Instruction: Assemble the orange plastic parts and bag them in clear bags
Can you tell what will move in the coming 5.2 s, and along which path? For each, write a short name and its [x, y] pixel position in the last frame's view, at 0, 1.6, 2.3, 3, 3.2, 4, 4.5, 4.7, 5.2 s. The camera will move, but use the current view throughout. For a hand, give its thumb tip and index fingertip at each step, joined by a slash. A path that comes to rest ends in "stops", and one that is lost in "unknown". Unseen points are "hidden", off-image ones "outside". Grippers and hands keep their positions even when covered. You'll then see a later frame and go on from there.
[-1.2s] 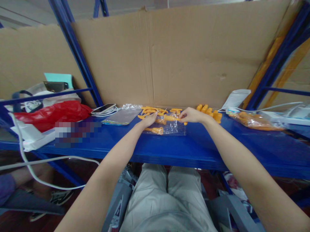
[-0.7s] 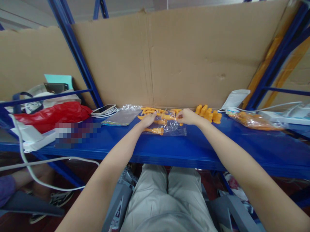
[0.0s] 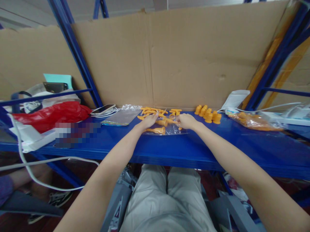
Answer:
left hand: [158, 113]/[159, 116] [162, 115]/[165, 118] [164, 116]/[166, 112] [164, 118]/[164, 113] stops
right hand: [178, 123]/[178, 124] [169, 124]/[172, 125] [168, 125]/[170, 126] [165, 126]/[170, 129] [167, 122]/[171, 124] [168, 123]/[170, 123] [165, 124]/[172, 126] [167, 121]/[171, 125] [167, 122]/[166, 125]

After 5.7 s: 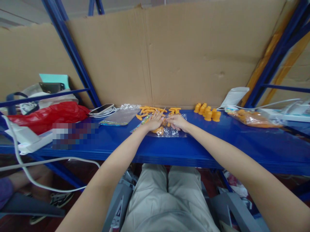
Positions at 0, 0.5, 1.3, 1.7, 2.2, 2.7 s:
clear plastic bag with colorful header: [163, 129] [163, 126] [162, 126] [162, 126] [163, 123] [163, 122]
orange T-shaped plastic part: [177, 112] [177, 112] [177, 112] [179, 114] [182, 116] [191, 117]
right hand: [166, 121]/[163, 122] [177, 112]/[173, 112] [178, 117]/[175, 114] unknown

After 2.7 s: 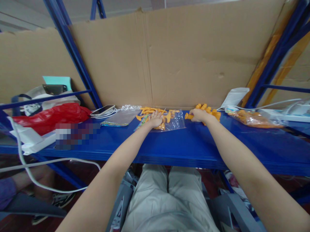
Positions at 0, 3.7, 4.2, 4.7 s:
orange T-shaped plastic part: [190, 117] [169, 127] [168, 126] [168, 124]
right hand: [192, 119]/[189, 117] [173, 124]/[175, 125] [170, 121]/[172, 123] [169, 123]/[173, 125]

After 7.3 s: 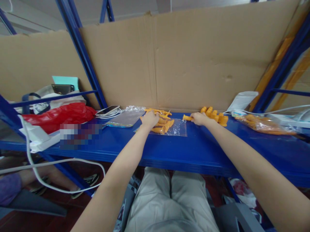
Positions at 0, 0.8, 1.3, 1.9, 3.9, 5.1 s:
orange T-shaped plastic part: [189, 119] [182, 125] [176, 123] hidden hidden hidden
left hand: [157, 113]/[154, 114] [151, 118]/[146, 119] [157, 116]/[155, 120] [160, 117]/[158, 121] unknown
right hand: [189, 120]/[190, 120] [182, 130]/[182, 129] [180, 127]/[179, 127] [180, 120]/[177, 118] [179, 124]/[180, 121] [175, 126]/[181, 128]

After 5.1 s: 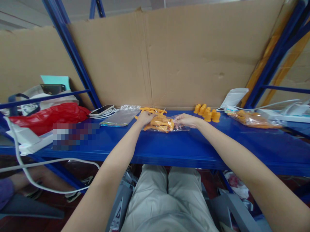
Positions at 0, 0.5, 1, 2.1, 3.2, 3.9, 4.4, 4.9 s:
clear plastic bag with colorful header: [163, 123] [163, 124] [164, 124] [175, 128] [178, 127] stops
left hand: [155, 115]/[153, 119] [155, 116]/[156, 117] [153, 118]/[157, 116] [163, 117]/[163, 118] [165, 116]/[163, 116] [165, 118]/[164, 116] [165, 117]/[163, 116] [161, 120]/[162, 119]
right hand: [169, 123]/[174, 125] [172, 117]/[176, 122] [174, 118]/[177, 120] [184, 116]/[186, 116] [185, 113]/[185, 112] [185, 118]/[184, 115] [186, 117]/[185, 115] [188, 119]/[186, 117]

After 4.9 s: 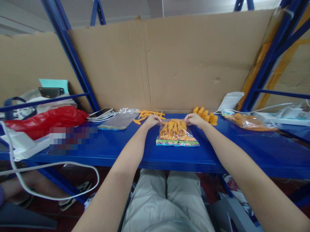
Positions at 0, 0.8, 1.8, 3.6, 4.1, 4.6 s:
right hand: [186, 122]/[184, 121] [186, 121]/[185, 123] [176, 121]/[173, 120] [176, 119]/[174, 118] unknown

